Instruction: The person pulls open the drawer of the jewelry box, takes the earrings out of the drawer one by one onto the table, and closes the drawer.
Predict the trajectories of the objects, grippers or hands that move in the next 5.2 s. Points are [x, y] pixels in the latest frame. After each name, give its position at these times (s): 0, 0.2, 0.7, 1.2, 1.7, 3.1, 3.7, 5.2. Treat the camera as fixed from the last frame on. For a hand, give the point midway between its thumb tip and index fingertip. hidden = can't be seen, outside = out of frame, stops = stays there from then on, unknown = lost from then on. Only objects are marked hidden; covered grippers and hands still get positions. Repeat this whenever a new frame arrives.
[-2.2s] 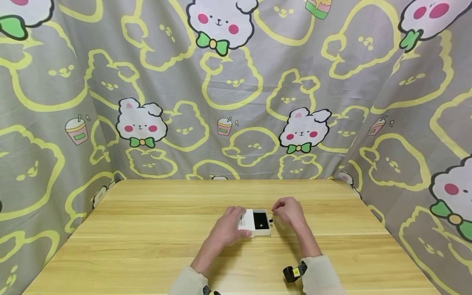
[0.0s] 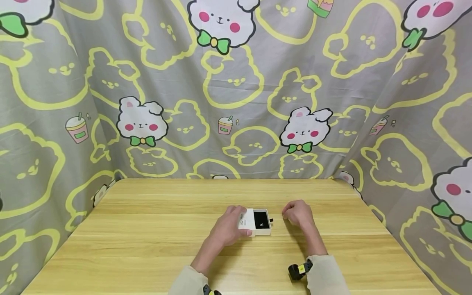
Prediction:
right hand: [286, 217] [286, 217] [286, 218] [286, 218] [286, 218] [285, 213] [281, 212] [264, 215]

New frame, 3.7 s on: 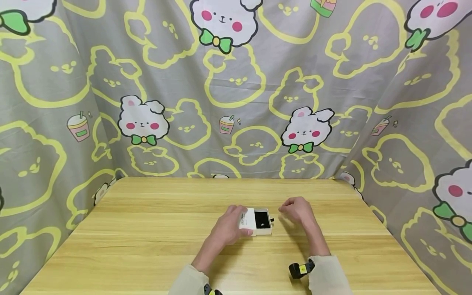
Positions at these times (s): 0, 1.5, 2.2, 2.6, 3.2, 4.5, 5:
right hand: [282, 212] [265, 215] [264, 220] [264, 223] stops

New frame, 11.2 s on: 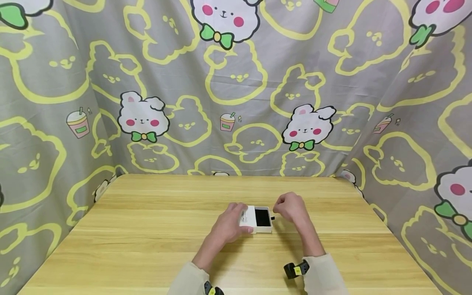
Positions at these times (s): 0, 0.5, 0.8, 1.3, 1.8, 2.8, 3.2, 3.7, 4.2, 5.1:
small silver earring: [274, 212] [280, 211] [283, 210] [286, 211] [288, 213] stops
right hand: [278, 212] [283, 210] [286, 209] [290, 209] [292, 210] stops

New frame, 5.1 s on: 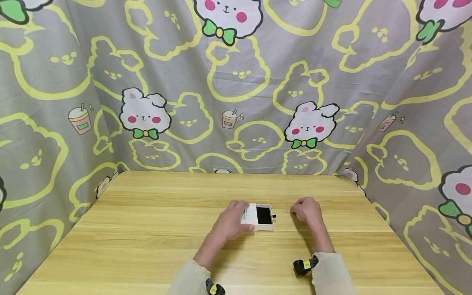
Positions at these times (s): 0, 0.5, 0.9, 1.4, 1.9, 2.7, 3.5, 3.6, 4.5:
right hand: [294, 212] [295, 212] [294, 207] [286, 205] [278, 208] [272, 211] stops

